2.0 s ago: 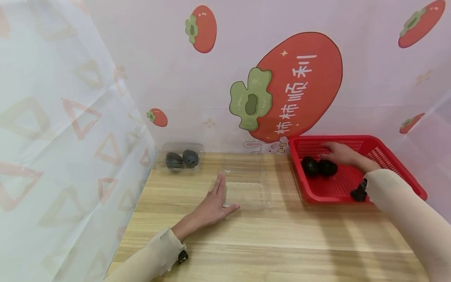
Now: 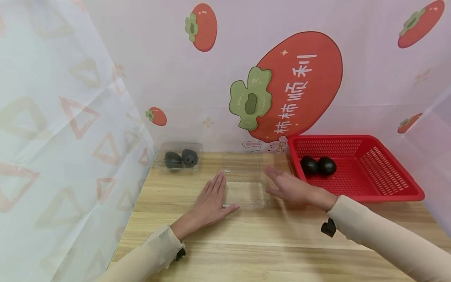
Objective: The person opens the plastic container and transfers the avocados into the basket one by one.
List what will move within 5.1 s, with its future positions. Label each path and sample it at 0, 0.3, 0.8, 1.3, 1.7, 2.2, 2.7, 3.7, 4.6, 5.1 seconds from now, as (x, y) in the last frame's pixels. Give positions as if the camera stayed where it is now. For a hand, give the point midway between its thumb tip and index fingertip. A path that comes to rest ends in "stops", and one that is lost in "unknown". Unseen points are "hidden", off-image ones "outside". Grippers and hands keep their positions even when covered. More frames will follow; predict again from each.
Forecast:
empty clear plastic clamshell container: (245, 186) (244, 186) (245, 186) (245, 186) (244, 187) (243, 190) (243, 192) (243, 195) (235, 199) (224, 200)
right hand: (265, 179) (263, 183) (264, 184) (264, 183) (264, 181) (258, 180) (257, 180) (271, 183) (258, 178) (244, 179)

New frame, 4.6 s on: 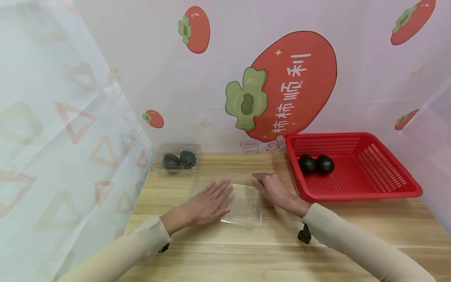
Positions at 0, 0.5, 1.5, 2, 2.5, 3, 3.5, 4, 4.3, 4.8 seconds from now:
empty clear plastic clamshell container: (233, 199) (222, 201) (195, 202) (181, 203) (176, 202) stops
left hand: (231, 200) (219, 201) (188, 201) (176, 200) (168, 200) (167, 200) (165, 191) (150, 159) (148, 153) (152, 152)
right hand: (255, 178) (242, 179) (213, 179) (201, 177) (195, 179) (194, 178) (197, 171) (200, 162) (201, 158) (199, 156)

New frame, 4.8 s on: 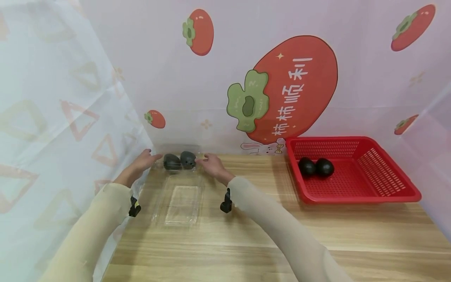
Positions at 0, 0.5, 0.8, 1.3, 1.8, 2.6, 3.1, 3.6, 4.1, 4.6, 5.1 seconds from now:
clear plastic container with two avocados: (179, 160) (179, 160) (180, 160) (181, 160) (190, 159) (213, 156) (226, 162) (237, 171) (241, 185) (243, 190) (246, 190)
left hand: (153, 152) (158, 153) (160, 155) (162, 154) (171, 156) (193, 158) (208, 168) (219, 179) (223, 186) (224, 191) (225, 190)
right hand: (200, 157) (196, 158) (195, 158) (198, 156) (206, 162) (232, 162) (247, 165) (260, 175) (265, 184) (267, 197) (269, 192)

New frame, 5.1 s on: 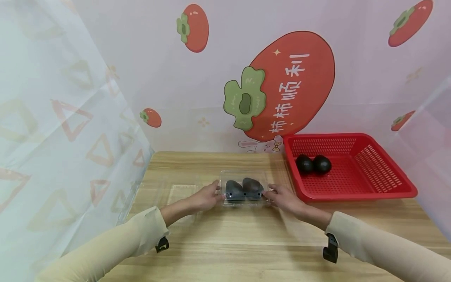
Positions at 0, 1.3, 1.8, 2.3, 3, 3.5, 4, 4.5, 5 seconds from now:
left hand: (222, 188) (239, 182) (255, 195) (263, 200) (269, 204) stops
right hand: (267, 190) (270, 201) (270, 208) stops

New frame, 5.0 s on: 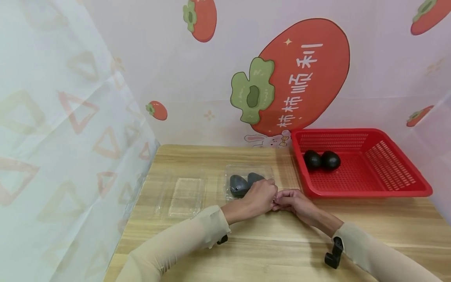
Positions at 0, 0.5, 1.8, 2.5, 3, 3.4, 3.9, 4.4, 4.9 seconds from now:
left hand: (272, 201) (273, 198) (248, 182) (220, 180) (220, 189) (222, 198) (226, 203) stops
right hand: (275, 203) (274, 202) (276, 207) (272, 211) (253, 198) (239, 195) (230, 197) (227, 200) (228, 200)

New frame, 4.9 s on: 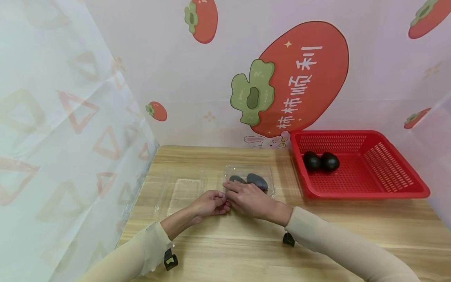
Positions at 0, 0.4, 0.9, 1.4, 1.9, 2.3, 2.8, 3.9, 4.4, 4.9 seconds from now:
left hand: (227, 203) (227, 202) (226, 202) (225, 202) (226, 202) (226, 203) (224, 205) (226, 189) (232, 185) (234, 184)
right hand: (227, 200) (228, 201) (225, 199) (225, 198) (228, 199) (238, 197) (247, 197) (252, 179) (255, 168) (258, 157)

